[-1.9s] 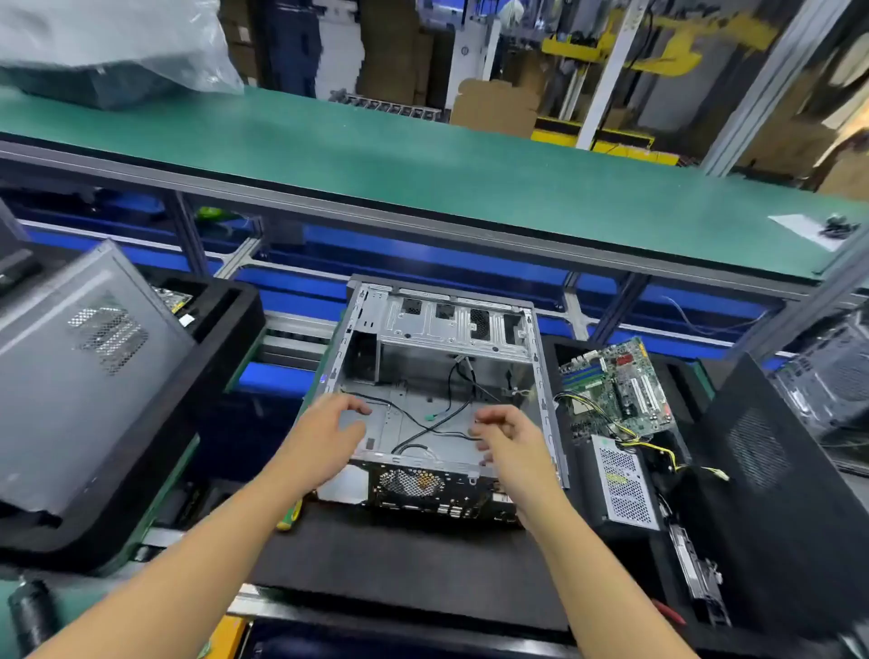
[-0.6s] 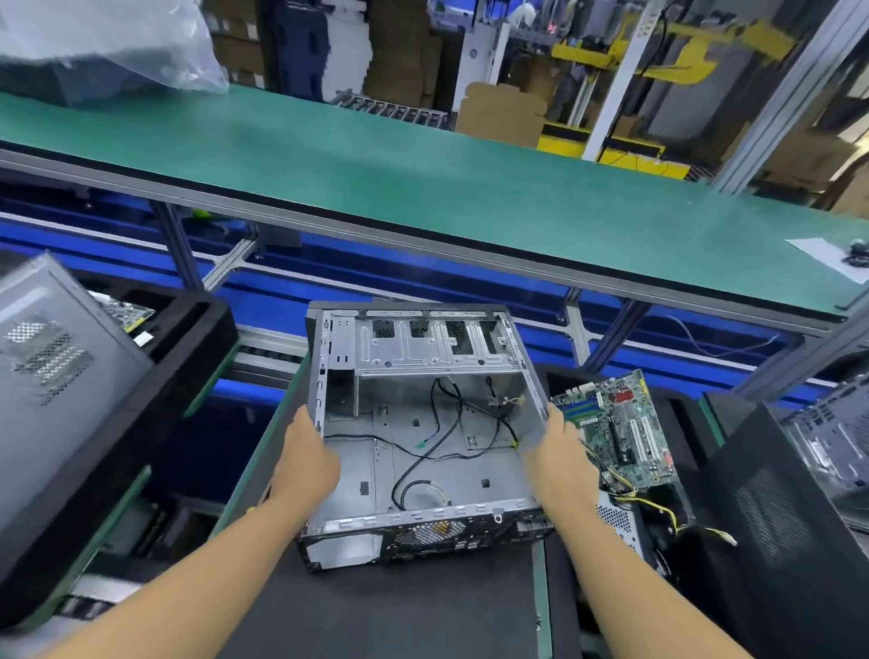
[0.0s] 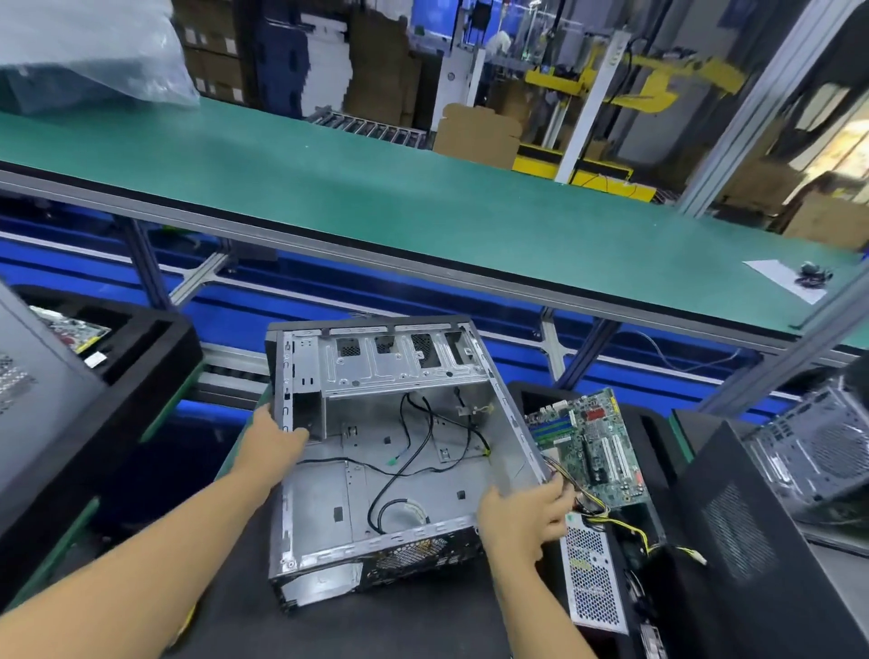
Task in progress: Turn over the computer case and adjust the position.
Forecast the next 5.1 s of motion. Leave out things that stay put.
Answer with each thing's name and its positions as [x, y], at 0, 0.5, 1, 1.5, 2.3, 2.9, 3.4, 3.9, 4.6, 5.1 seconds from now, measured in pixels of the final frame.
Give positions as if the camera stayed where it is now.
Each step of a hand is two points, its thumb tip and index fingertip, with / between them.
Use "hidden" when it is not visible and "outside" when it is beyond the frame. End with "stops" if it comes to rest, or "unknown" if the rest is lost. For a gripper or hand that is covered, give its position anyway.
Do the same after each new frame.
open metal computer case: [394, 455] [395, 439] [403, 433] [390, 415] [403, 395] [404, 404] [375, 414] [359, 425] [363, 425] [382, 431]
green and yellow screwdriver: [185, 622] [185, 622] [185, 622] [185, 622] [185, 622] [190, 582] [202, 454] [216, 470] [187, 523] [185, 526]
left hand: [297, 433]/[279, 413] [317, 446]/[283, 425] [285, 350]/[257, 342] [290, 373]/[237, 357] [318, 405]/[260, 417] [230, 566]/[204, 536] [249, 406]/[236, 417] [271, 406]/[251, 431] [243, 504]/[225, 505] [205, 522]/[215, 506]
right hand: [497, 495]/[555, 476] [519, 458]/[539, 420] [446, 489]/[505, 486] [477, 453]/[496, 432] [407, 410]/[428, 405] [358, 405]/[396, 428] [329, 453]/[372, 458] [382, 431]/[404, 432] [314, 424]/[382, 405] [391, 443]/[414, 402]

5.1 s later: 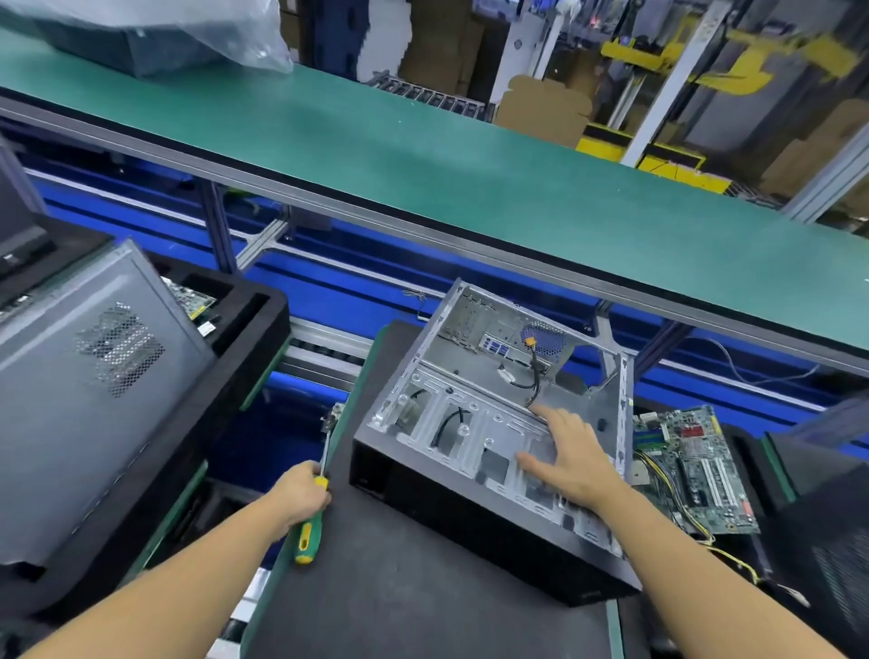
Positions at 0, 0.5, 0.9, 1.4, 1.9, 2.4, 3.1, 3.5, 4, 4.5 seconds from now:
open metal computer case: [500, 435] [506, 444] [512, 445] [505, 442] [525, 422] [554, 356] [529, 357] [527, 337] [525, 307] [526, 313]
green and yellow screwdriver: [315, 508] [345, 518] [354, 502] stops
left hand: [320, 502]/[328, 487] [367, 456]/[360, 454] [430, 374]/[396, 373] [409, 384]/[393, 387] [418, 379]/[418, 371] [432, 336]/[441, 319] [412, 394]/[387, 392] [417, 370]/[400, 384] [421, 342]/[405, 356] [431, 350]/[386, 365]
right hand: [515, 450]/[529, 407] [537, 462]/[533, 431] [624, 449]/[670, 445] [611, 456]/[619, 457] [631, 441]/[621, 432] [655, 425]/[657, 397] [604, 464]/[610, 458] [592, 441]/[598, 439] [584, 411]/[585, 416] [572, 408]/[593, 428]

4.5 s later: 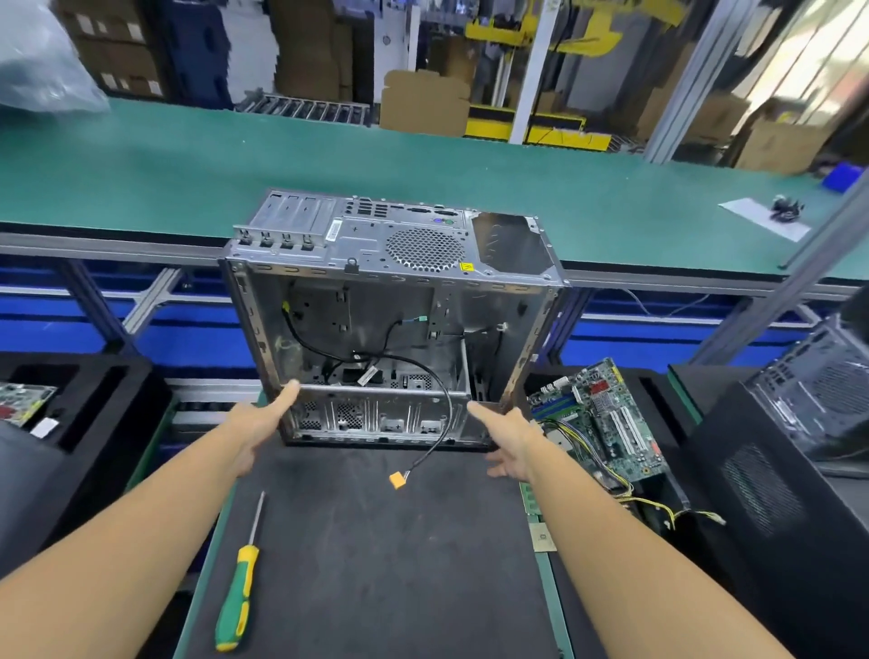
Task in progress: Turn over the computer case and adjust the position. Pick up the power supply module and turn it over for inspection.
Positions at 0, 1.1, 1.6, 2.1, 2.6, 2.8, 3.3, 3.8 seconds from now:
gray power supply module with cables: [618, 538] [618, 538] [618, 538] [620, 547] [633, 581] [653, 570] [506, 476] [414, 527]
left hand: [301, 385]/[264, 411] [509, 534]/[509, 520] [607, 537]/[564, 505] [604, 615]/[584, 543] [584, 604]/[571, 537] [554, 562]/[530, 525] [434, 456]/[475, 483] [391, 545]/[362, 464]
right hand: [465, 403]/[499, 413] [588, 582]/[615, 545] [634, 527]/[672, 496] [588, 571]/[639, 515] [599, 551]/[619, 493] [618, 536]/[613, 476] [544, 457]/[536, 437] [430, 518]/[437, 492]

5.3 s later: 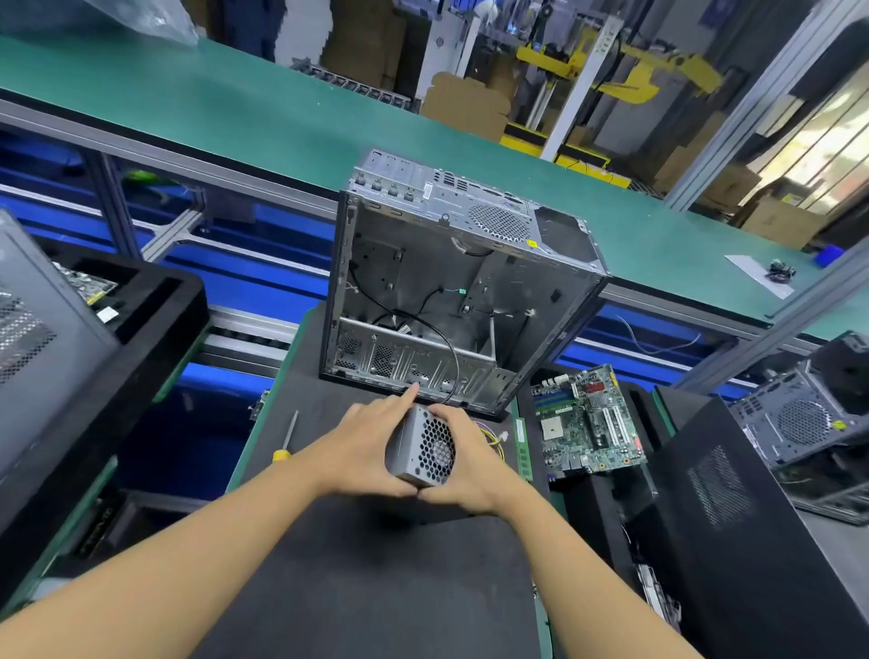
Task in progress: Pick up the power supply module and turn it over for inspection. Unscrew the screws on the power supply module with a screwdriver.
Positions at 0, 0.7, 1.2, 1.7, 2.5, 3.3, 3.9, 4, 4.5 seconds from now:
green and yellow screwdriver: [282, 452] [282, 452] [282, 452] [282, 452] [279, 467] [403, 461] [417, 468] [420, 465] [435, 443]
gray power supply module with cables: [421, 448] [420, 473] [410, 482] [390, 510] [391, 509] [385, 512] [383, 527] [384, 525] [389, 515]
left hand: [420, 488]/[415, 380] [376, 503]/[409, 435] [406, 501]/[406, 448] [364, 484]/[357, 470] [283, 477]/[279, 482] [384, 430]/[346, 388] [309, 434]/[292, 451] [313, 432]/[275, 457] [385, 490]/[356, 464]
right hand: [413, 493]/[425, 409] [465, 503]/[456, 443] [435, 461]/[434, 451] [425, 489]/[445, 457] [426, 481]/[462, 440] [408, 489]/[397, 463] [425, 487]/[417, 464] [426, 485]/[420, 460] [432, 461]/[427, 435]

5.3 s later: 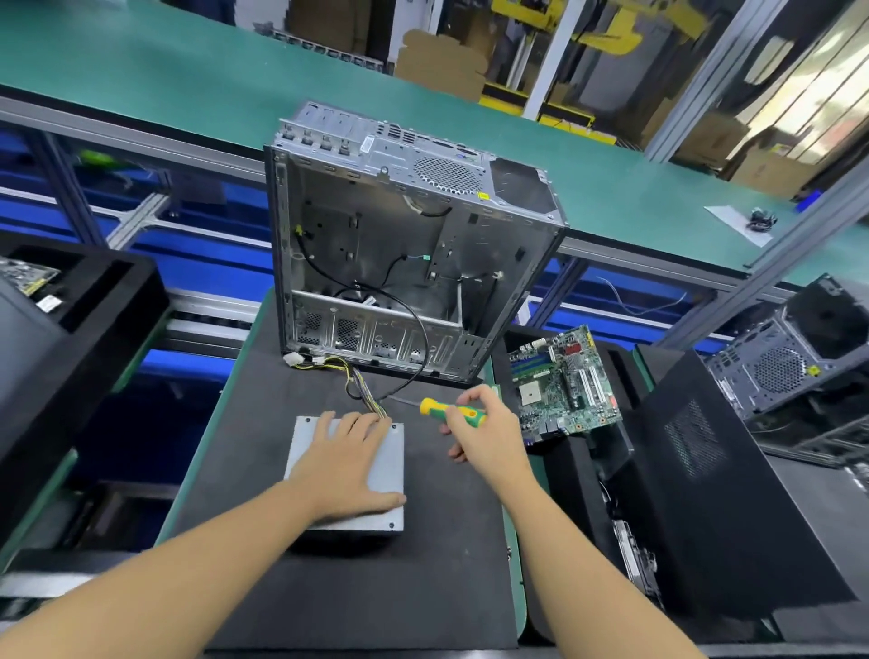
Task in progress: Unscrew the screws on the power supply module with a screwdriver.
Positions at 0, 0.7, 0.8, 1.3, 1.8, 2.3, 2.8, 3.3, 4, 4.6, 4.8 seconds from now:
green and yellow screwdriver: [443, 410] [443, 390] [436, 392] [432, 393] [424, 393] [415, 390] [422, 403] [414, 404] [420, 392] [410, 408] [414, 408]
gray power supply module with cables: [346, 476] [348, 498] stops
left hand: [403, 495]/[387, 419] [392, 441]/[394, 432] [396, 438]/[394, 435] [399, 435]/[394, 437] [395, 434]/[392, 436] [396, 432]/[392, 435] [397, 440]/[393, 442] [394, 440]/[389, 439] [364, 442]/[380, 435] [388, 443]/[388, 439] [379, 449]/[386, 438]
right hand: [451, 412]/[458, 409] [429, 367]/[463, 382] [422, 369]/[453, 385] [413, 373]/[447, 383] [402, 375]/[440, 380] [389, 379]/[419, 382] [404, 352]/[439, 372] [388, 361]/[425, 366] [430, 381]/[418, 372] [397, 380]/[401, 369] [401, 362]/[411, 360]

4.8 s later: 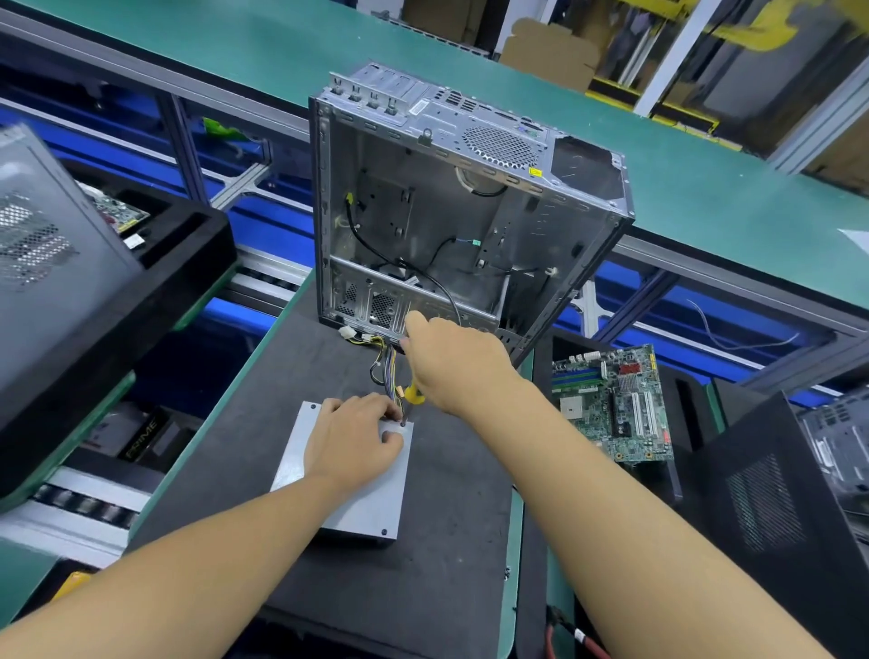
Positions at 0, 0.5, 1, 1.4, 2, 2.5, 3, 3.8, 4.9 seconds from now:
right hand: [413, 341]/[423, 340] [412, 338]/[424, 336] [407, 340]/[428, 340] [415, 354]/[424, 345] [406, 341]/[427, 342] [410, 342]/[430, 341] [411, 343]/[425, 344] [394, 349]/[429, 342] [408, 334]/[423, 341]

